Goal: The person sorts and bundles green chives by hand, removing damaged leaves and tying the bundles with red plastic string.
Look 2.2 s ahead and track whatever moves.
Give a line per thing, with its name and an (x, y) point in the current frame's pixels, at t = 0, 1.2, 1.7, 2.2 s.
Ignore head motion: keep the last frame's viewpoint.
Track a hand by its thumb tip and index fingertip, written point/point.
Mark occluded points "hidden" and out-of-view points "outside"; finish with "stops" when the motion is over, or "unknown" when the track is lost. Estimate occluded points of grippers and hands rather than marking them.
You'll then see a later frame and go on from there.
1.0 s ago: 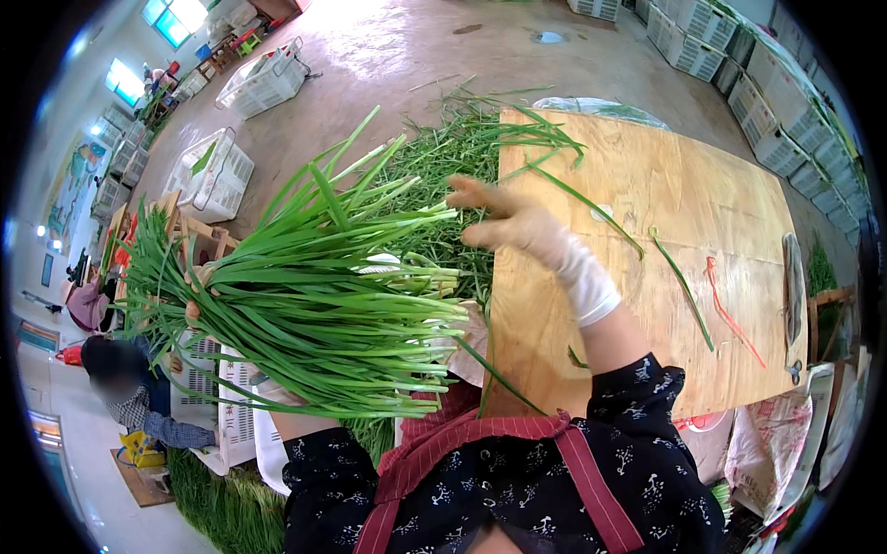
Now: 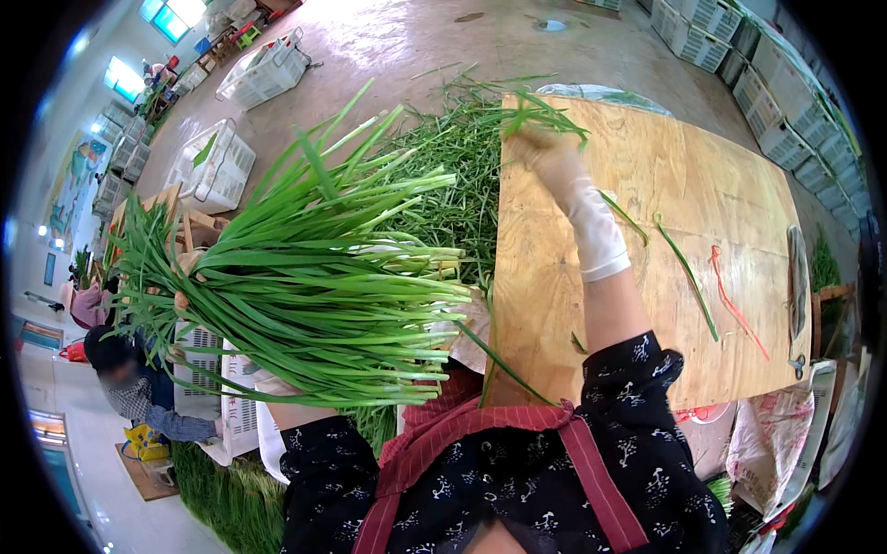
large bunch of green chives: (294, 277) (312, 253) (310, 254) (316, 260)
left hand: (179, 290)/(177, 262) (207, 264)/(210, 234) (212, 263)/(213, 234) (215, 260)/(214, 232)
right hand: (507, 150)/(507, 130) (424, 235)/(411, 226) (421, 232)/(408, 223) (426, 265)/(407, 246)

